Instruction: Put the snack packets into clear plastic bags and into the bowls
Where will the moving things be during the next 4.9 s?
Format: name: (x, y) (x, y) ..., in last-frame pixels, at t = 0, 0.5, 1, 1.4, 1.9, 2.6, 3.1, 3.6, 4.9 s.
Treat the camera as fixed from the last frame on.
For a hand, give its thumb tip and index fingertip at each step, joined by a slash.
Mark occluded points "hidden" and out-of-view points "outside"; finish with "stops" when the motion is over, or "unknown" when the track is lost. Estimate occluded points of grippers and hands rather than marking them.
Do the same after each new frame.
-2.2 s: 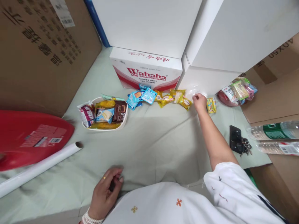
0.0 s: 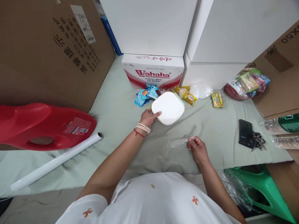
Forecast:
white plastic bowl: (168, 108) (123, 112) (128, 130) stops
clear plastic bag: (180, 142) (178, 144) (178, 145) (175, 141) (170, 138) (173, 146) (177, 152) (180, 149) (172, 153)
brown snack packets: (159, 109) (170, 105) (170, 105) (170, 105) (170, 105) (170, 105) (170, 105) (170, 105) (171, 107)
bunch of assorted snack packets: (152, 110) (165, 105) stops
left hand: (161, 111)/(153, 108) (129, 131)/(111, 124) (135, 153)/(137, 138) (173, 140)/(170, 146) (162, 139)/(159, 139) (155, 143)/(153, 145) (159, 142)/(154, 139) (162, 151)/(164, 143) (166, 154)/(165, 140)
right hand: (189, 138)/(190, 142) (188, 140)/(189, 145) (188, 141)/(187, 145) (181, 141)/(183, 146) (186, 136)/(186, 139) (189, 144)/(190, 145) (196, 145)/(199, 145) (200, 141)/(202, 140) (167, 112)/(176, 109)

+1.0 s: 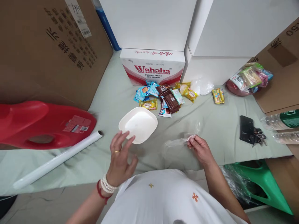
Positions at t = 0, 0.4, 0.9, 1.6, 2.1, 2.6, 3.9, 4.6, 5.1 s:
clear plastic bag: (180, 142) (177, 138) (172, 135) (175, 144) (179, 149) (181, 146) (173, 150) (176, 150) (181, 150)
brown snack packets: (171, 102) (171, 102) (171, 102) (171, 102) (171, 102) (171, 102) (172, 105) (175, 108) (184, 120)
left hand: (137, 150)/(139, 136) (175, 137)/(171, 144) (163, 137)/(160, 136) (157, 141)/(155, 142) (161, 139)/(156, 136) (164, 149)/(166, 140) (167, 151)/(167, 137) (167, 150)/(166, 137) (166, 149)/(163, 133)
right hand: (190, 139)/(188, 143) (183, 139)/(185, 143) (188, 133)/(187, 136) (191, 141)/(192, 142) (198, 142)/(200, 142) (201, 138)/(203, 138) (169, 109)/(178, 106) (173, 113)/(180, 107) (184, 127)/(183, 116)

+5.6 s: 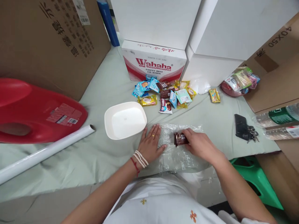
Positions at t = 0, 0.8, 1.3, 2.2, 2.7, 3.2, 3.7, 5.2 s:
clear plastic bag: (180, 149) (182, 146) (181, 142) (181, 132) (177, 137) (179, 138) (187, 136) (115, 120)
brown snack packets: (181, 139) (186, 135) (183, 139) (184, 137) (182, 137) (180, 137) (185, 136) (116, 119)
left hand: (165, 144)/(161, 128) (165, 145)/(161, 127) (165, 170)/(170, 162) (176, 142)/(180, 137) (168, 143)/(172, 144) (173, 139)/(173, 141) (182, 137)/(181, 135) (108, 156)/(103, 155)
right hand: (190, 143)/(184, 135) (192, 138)/(187, 132) (201, 161)/(197, 153) (178, 121)/(177, 116) (190, 143)/(178, 141) (189, 141)/(178, 141) (196, 134)/(197, 129) (120, 111)/(118, 110)

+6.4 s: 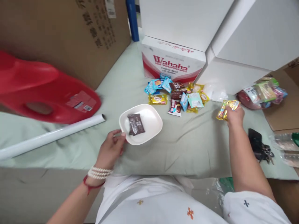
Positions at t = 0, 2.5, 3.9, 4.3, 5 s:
yellow snack packets in clear plastic: (227, 110) (181, 140) (236, 106) stops
white plastic bowl: (141, 124) (176, 143) (235, 106) stops
clear plastic bag: (135, 124) (166, 135) (230, 99) stops
brown snack packets: (136, 124) (167, 135) (230, 99) stops
clear plastic bag: hidden hidden (193, 93) (176, 138) (177, 140)
left hand: (128, 133)/(124, 133) (168, 147)/(164, 138) (124, 155)/(127, 149) (172, 144)/(168, 140) (169, 144)/(169, 138)
right hand: (223, 104)/(225, 104) (191, 165)/(184, 156) (195, 90)/(194, 93) (180, 141)/(178, 144) (188, 141)/(186, 145)

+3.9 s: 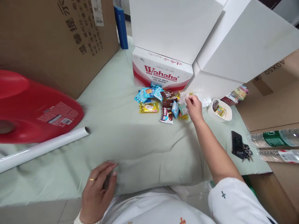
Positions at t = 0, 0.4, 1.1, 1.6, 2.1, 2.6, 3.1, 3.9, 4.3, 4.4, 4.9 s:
clear plastic bag: (184, 101) (171, 148) (172, 150) (179, 154) (182, 152) (186, 149) (174, 151) (164, 164) (172, 153) (172, 156) (172, 152)
left hand: (115, 173)/(119, 165) (168, 155)/(164, 150) (164, 155)/(164, 149) (168, 155)/(167, 147) (177, 159)/(172, 160) (173, 161)/(168, 160) (165, 156)/(161, 162) (136, 173)/(127, 184) (170, 158)/(167, 160) (168, 156)/(165, 161) (169, 154)/(167, 159)
right hand: (186, 99)/(185, 102) (175, 150)/(174, 154) (183, 150)/(181, 153) (190, 153)/(187, 154) (189, 152)/(187, 148) (193, 145)/(193, 144) (186, 145)/(187, 145) (186, 140)/(186, 143) (186, 138)/(185, 143) (188, 138)/(187, 143) (185, 137)/(184, 140)

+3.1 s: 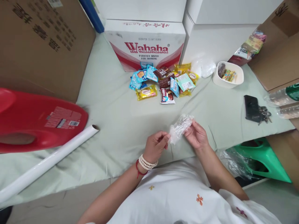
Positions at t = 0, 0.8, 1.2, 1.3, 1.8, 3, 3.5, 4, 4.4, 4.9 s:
clear plastic bag: (180, 128) (173, 142) (178, 131) (179, 133) (178, 129) (179, 137) (180, 132) (177, 135) (174, 132) (176, 122)
left hand: (171, 135)/(169, 140) (147, 154)/(142, 164) (178, 135)/(176, 138) (175, 134)/(173, 139) (176, 132)/(175, 137) (175, 142)/(166, 132) (170, 139)/(165, 129) (175, 146)/(164, 125) (170, 141)/(160, 124) (178, 137)/(177, 140)
right hand: (191, 120)/(193, 120) (190, 115)/(191, 118) (189, 113)/(189, 119) (191, 113)/(192, 118) (189, 112)/(188, 116) (184, 126)/(187, 131) (190, 124)/(192, 127) (190, 123)/(190, 127) (183, 131)/(183, 137) (178, 132)/(178, 137)

